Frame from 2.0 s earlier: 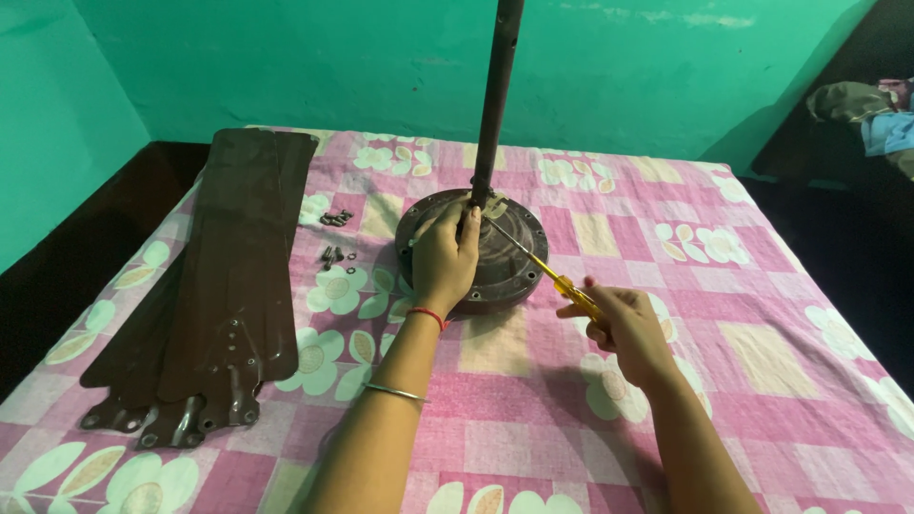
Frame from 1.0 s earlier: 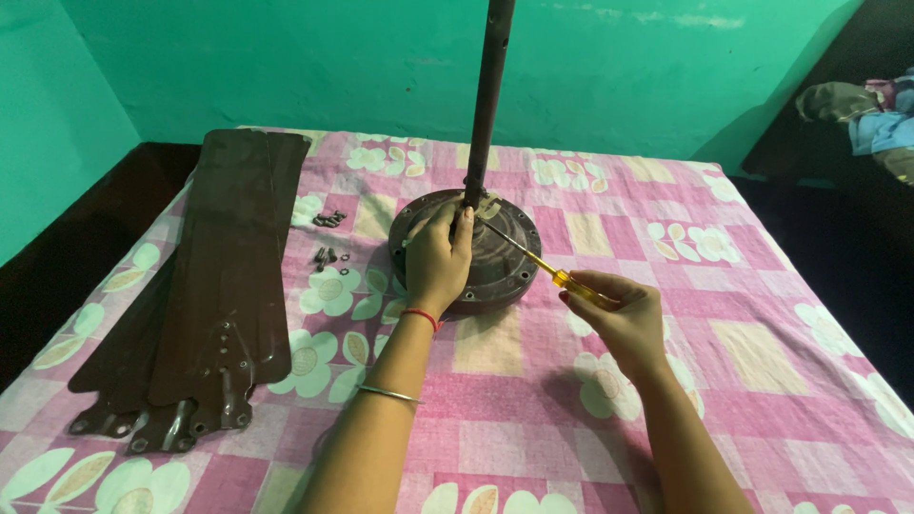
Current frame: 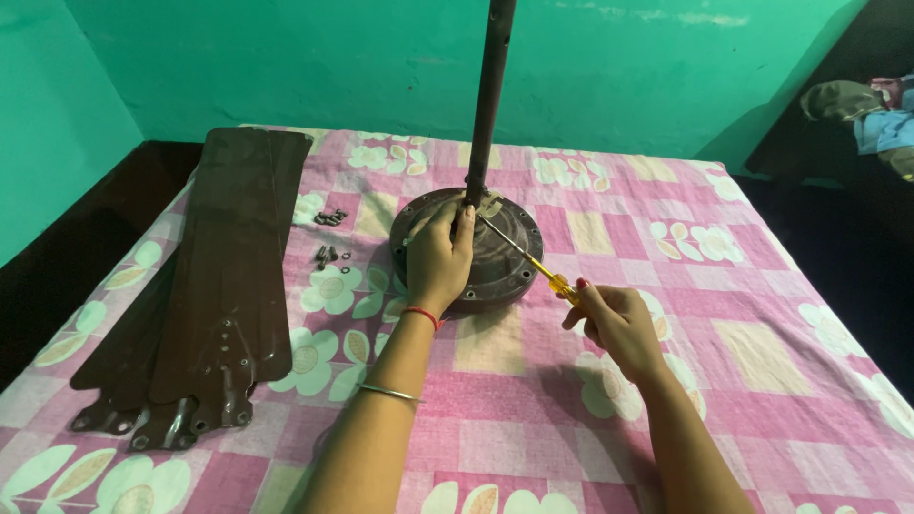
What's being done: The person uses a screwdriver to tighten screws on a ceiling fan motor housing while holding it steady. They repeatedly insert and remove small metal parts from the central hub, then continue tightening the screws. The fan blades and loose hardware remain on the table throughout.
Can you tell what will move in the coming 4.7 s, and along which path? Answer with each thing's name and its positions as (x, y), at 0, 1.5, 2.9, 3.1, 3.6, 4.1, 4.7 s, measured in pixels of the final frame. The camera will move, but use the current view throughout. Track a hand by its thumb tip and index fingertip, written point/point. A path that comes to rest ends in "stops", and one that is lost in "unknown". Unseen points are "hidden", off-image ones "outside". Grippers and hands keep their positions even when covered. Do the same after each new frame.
yellow-handled screwdriver: (548, 276) (545, 279) (530, 275) (529, 273) (536, 292) stops
right hand: (581, 280)/(562, 299) (568, 297)/(549, 299) (529, 282)/(527, 273) (520, 267)/(518, 258) (526, 271)/(522, 291) (518, 268)/(516, 285) (511, 275)/(514, 276)

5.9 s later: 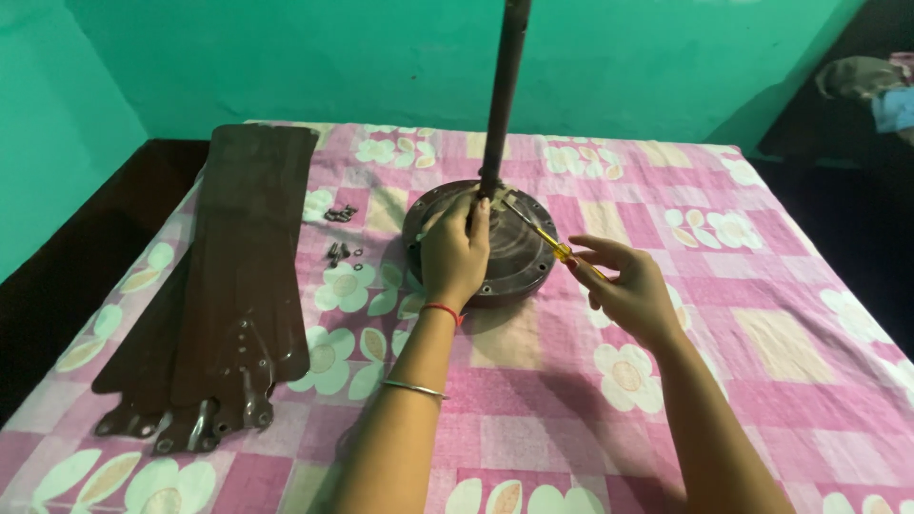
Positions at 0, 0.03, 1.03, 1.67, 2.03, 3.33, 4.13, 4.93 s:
yellow-handled screwdriver: (558, 248) (561, 249) (561, 278) (560, 278) (562, 272) (561, 274) (558, 277) (556, 279)
right hand: (571, 266)/(570, 240) (573, 264)/(572, 241) (590, 300)/(581, 290) (590, 299)/(575, 299) (586, 305)/(578, 291) (589, 298)/(577, 287) (588, 298)/(570, 294) (588, 298)/(572, 304)

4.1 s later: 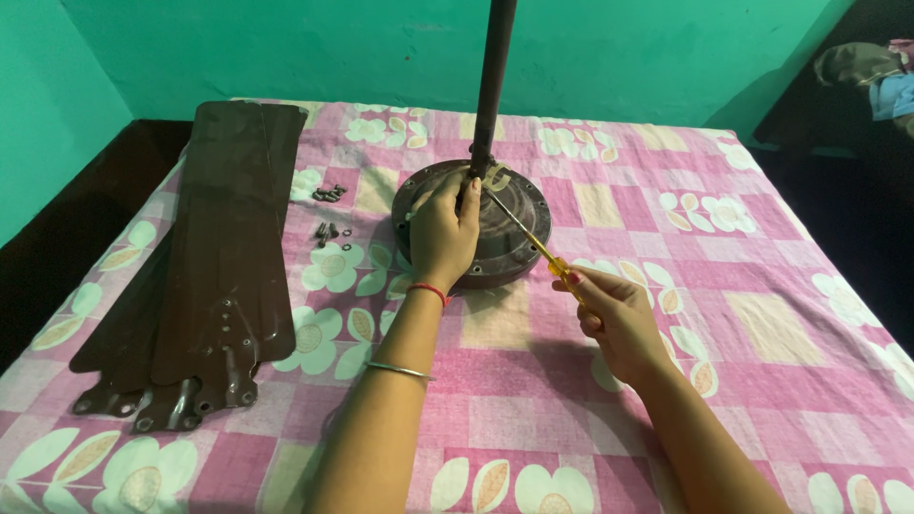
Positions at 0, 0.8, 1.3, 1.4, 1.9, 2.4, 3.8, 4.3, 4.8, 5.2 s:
yellow-handled screwdriver: (548, 257) (546, 259) (548, 262) (550, 262) (548, 263) (547, 263) (550, 261) (545, 263) (552, 257) (570, 289)
right hand: (577, 278)/(560, 274) (577, 278)/(562, 284) (578, 283)/(568, 288) (581, 283)/(569, 288) (581, 287)/(570, 297) (578, 285)/(569, 300) (565, 288)/(562, 259) (567, 279)/(554, 262) (562, 286)/(566, 255) (598, 307)/(582, 281)

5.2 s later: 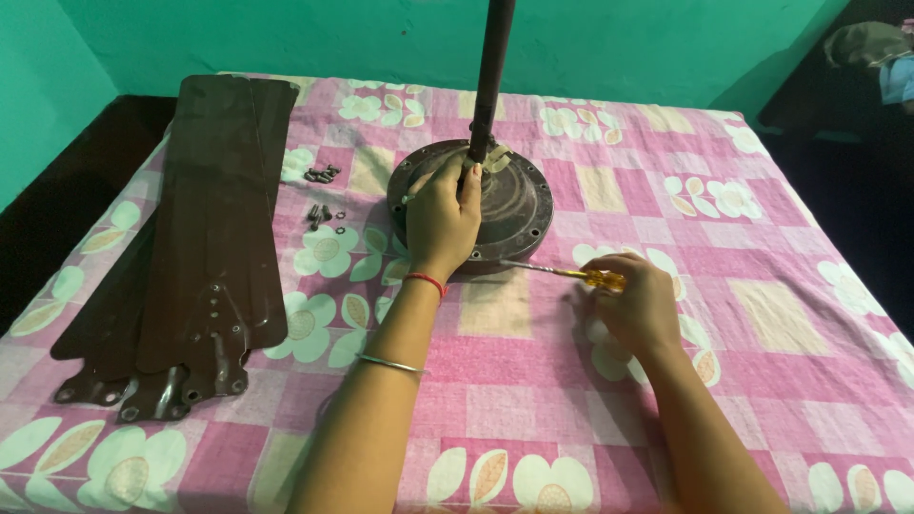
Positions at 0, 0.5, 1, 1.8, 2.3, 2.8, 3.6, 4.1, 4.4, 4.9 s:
small beige capacitor with mounting ring: (496, 158) (496, 158) (496, 158) (487, 157) (486, 170) (468, 184) (294, 197) (281, 208) stops
left hand: (476, 167)/(479, 158) (477, 165)/(471, 160) (470, 166)/(464, 162) (467, 164)/(463, 159) (466, 171)/(460, 165) (440, 191)/(445, 184) (281, 210)/(272, 198) (274, 209)/(263, 210) stops
right hand: (599, 292)/(584, 265) (587, 265)/(575, 245) (489, 184)/(493, 175) (497, 178)/(504, 165) (502, 183)/(512, 172) (525, 201)/(532, 190) (368, 216)/(371, 208) (335, 225)/(332, 223) (330, 236)/(319, 235) (318, 232)/(312, 227)

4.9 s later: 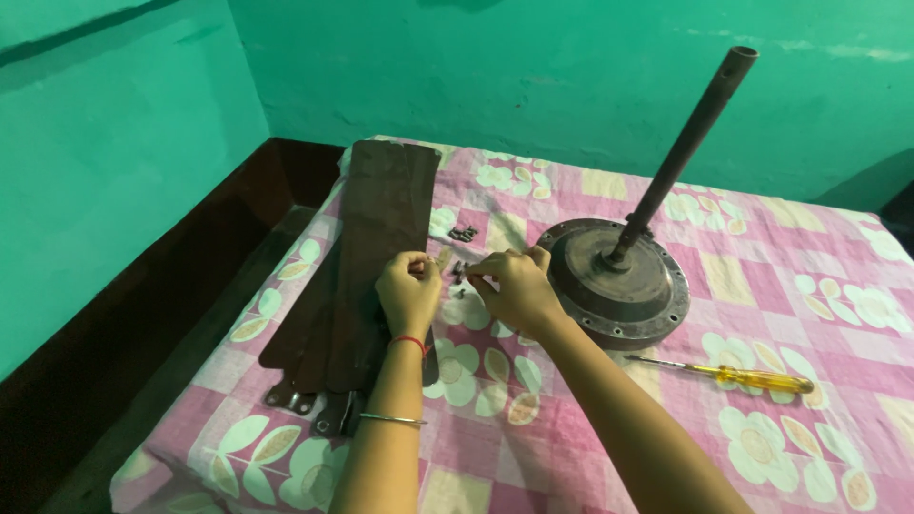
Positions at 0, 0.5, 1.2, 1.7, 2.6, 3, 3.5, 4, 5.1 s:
left hand: (430, 262)/(425, 259) (433, 261)/(429, 253) (552, 255)/(538, 234) (571, 299)/(539, 271) (619, 223)/(619, 217) (618, 224)/(618, 213) (616, 225)/(615, 214) (621, 226)/(621, 212) (622, 231)/(621, 213)
right hand: (474, 284)/(468, 279) (614, 273)/(614, 262) (656, 270)/(662, 256) (643, 238)/(639, 231) (641, 220)/(628, 223) (642, 223)/(630, 220) (643, 226)/(634, 220) stops

